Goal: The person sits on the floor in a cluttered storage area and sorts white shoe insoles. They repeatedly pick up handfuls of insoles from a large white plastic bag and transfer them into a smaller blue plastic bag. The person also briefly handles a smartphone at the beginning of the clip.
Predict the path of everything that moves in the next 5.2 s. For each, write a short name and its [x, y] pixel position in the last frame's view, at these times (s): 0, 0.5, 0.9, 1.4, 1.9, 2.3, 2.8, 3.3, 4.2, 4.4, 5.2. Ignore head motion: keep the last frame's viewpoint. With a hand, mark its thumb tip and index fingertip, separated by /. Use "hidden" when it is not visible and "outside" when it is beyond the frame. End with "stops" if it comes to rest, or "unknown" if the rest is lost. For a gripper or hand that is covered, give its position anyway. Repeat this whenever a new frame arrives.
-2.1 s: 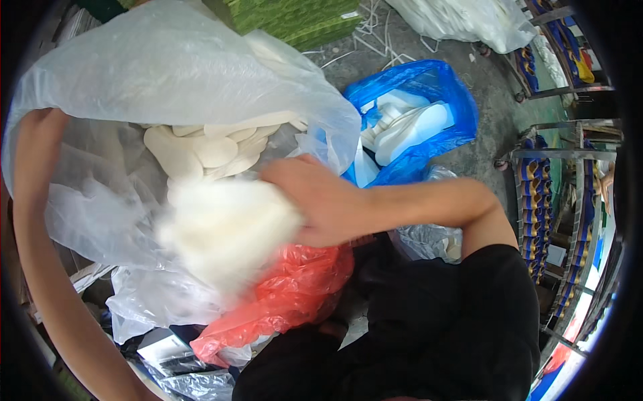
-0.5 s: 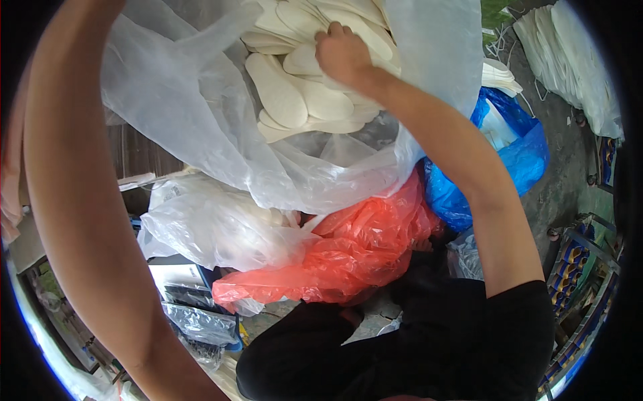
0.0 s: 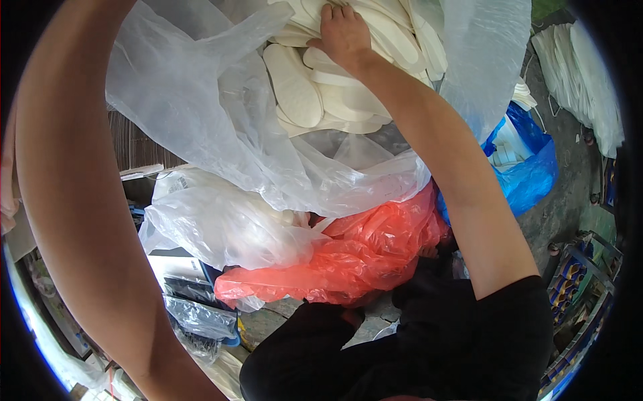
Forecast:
large translucent white plastic bag: hidden [298, 108] [295, 74] [295, 74] [295, 74] [275, 107] [286, 124] [309, 128] stops
blue plastic bag with knotted handle: [512, 165] [512, 165] [512, 165] [499, 186] [512, 188] [492, 198] stops
stack of white insoles: [316, 15] [304, 18] [357, 179] [528, 118] [501, 185] [490, 199] [490, 199] hidden hidden hidden hidden
stack of white insoles: hidden hidden hidden hidden hidden [357, 100] [357, 100] [365, 107] [344, 126] [356, 128] [370, 131]
right hand: [317, 34]/[330, 10] [331, 52]/[339, 17] [442, 190]/[484, 123] [529, 149]/[530, 118] [501, 198]/[496, 177] [340, 36]/[333, 25] [393, 90]/[381, 57] [389, 118]/[369, 86] [385, 116]/[370, 97] [393, 116]/[380, 99] [393, 139]/[390, 120]

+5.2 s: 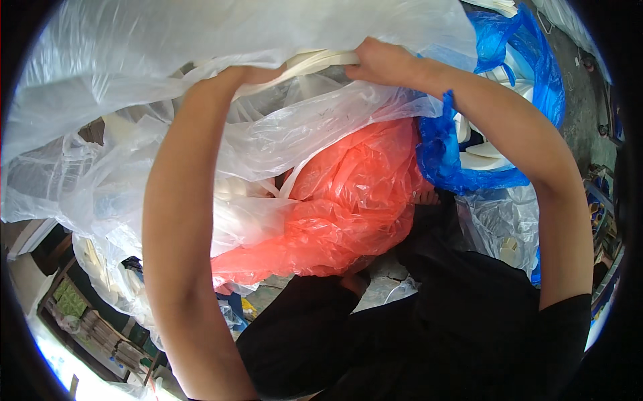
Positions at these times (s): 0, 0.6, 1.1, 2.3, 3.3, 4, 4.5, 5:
large translucent white plastic bag: [221, 85] [249, 45] [229, 55] [229, 55] [229, 55] [229, 55] [229, 55] [239, 52]
blue plastic bag with knotted handle: [492, 110] [492, 110] [518, 108] [498, 99] [498, 99] [498, 99] [504, 102] [478, 110]
stack of white insoles: [309, 65] [277, 75] hidden [510, 106] [510, 106] [510, 106] [510, 106] hidden
stack of white insoles: hidden hidden hidden hidden [319, 103] [505, 114] [472, 83] [485, 126]
left hand: [271, 37]/[266, 23] [198, 34]/[203, 21] [470, 208]/[474, 188] [271, 101]/[273, 98] [286, 132]/[263, 109] [454, 176]/[417, 152] [436, 68]/[427, 71] unknown
right hand: [347, 70]/[341, 50] [364, 94]/[344, 79] [585, 138]/[582, 108] [287, 73]/[279, 55] [331, 112]/[313, 74] [526, 114]/[516, 88] [492, 92]/[464, 50] [345, 62]/[314, 26]

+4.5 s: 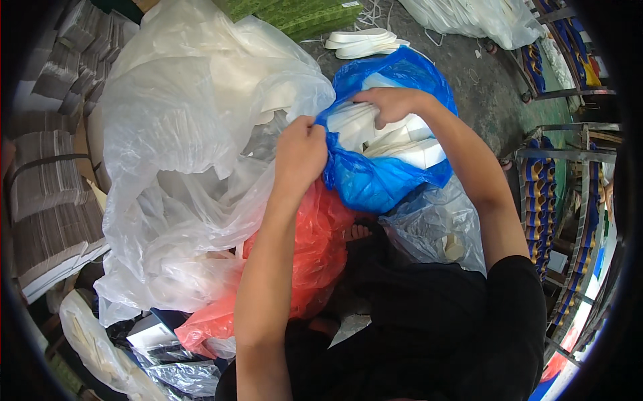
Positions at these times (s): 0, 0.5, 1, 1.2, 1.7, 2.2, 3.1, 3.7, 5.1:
large translucent white plastic bag: [206, 135] [177, 150] [172, 132] [179, 134] [194, 137] [194, 137] [194, 137] [192, 121] [211, 113]
blue plastic bag with knotted handle: [387, 130] [375, 147] stops
stack of white insoles: [367, 125] [372, 156] [372, 156] [372, 156] [372, 156] [372, 156] [372, 156] [372, 156] hidden
stack of white insoles: hidden hidden [261, 31] [255, 35] [247, 42] [262, 58] [271, 60] hidden [388, 142]
left hand: [318, 128]/[317, 132] [171, 29]/outside outside unknown
right hand: [385, 125]/[354, 101] [244, 147]/[227, 125] [256, 63]/[273, 38] [254, 65]/[277, 38] [250, 57]/[261, 28] [255, 73]/[258, 41] [254, 72]/[249, 46] [271, 89]/[254, 62] [391, 162]/[377, 139]

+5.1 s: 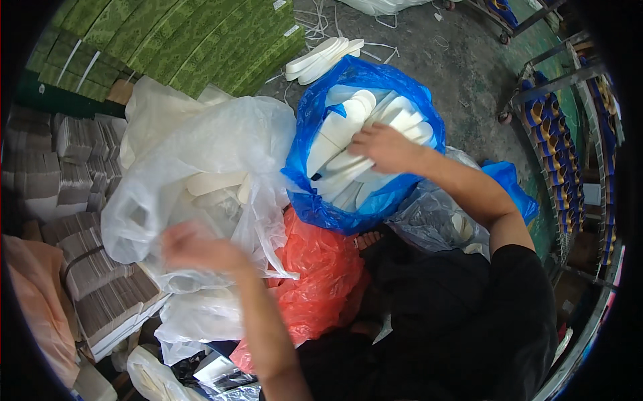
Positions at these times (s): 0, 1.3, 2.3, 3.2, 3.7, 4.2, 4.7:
blue plastic bag with knotted handle: [362, 145] [352, 139] [369, 131] [365, 120] [370, 126] [398, 128] [482, 5]
grey translucent plastic bag: [442, 213] [442, 213] [442, 213] [442, 213] [444, 233] [481, 252] [553, 186]
blue plastic bag: [510, 190] [510, 190] [510, 190] [510, 190] [516, 248] [542, 219] [595, 150]
stack of white insoles: [323, 60] [358, 149] [363, 139] hidden hidden hidden hidden
left hand: [199, 218]/[178, 211] [285, 177]/[277, 170] [282, 158]/[257, 139] [365, 127]/[341, 126] [367, 139]/[334, 131] [375, 97]/[355, 117] unknown
right hand: [376, 167]/[355, 151] [380, 139]/[346, 125] [486, 57]/[472, 37] [435, 266]/[464, 212] [508, 213]/[522, 217] [532, 274]/[535, 260] [608, 204]/[602, 210]

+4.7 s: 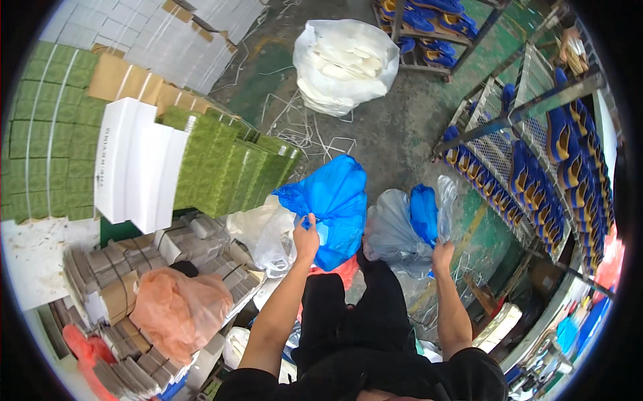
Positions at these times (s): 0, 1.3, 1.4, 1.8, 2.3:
blue plastic bag with knotted handle: [330, 209] [293, 113] [297, 111] [289, 108] [281, 112]
grey translucent plastic bag: [397, 231] outside outside [243, 46] [270, 75]
blue plastic bag: [424, 213] outside outside [198, 41] [236, 85]
left hand: [311, 214]/[305, 217] [296, 111]/[301, 125] [303, 111]/[307, 125] [304, 109]/[311, 122] [289, 117]/[299, 129]
right hand: [438, 237]/[439, 238] outside outside [206, 0]/[211, 1] [261, 80]/[257, 81]

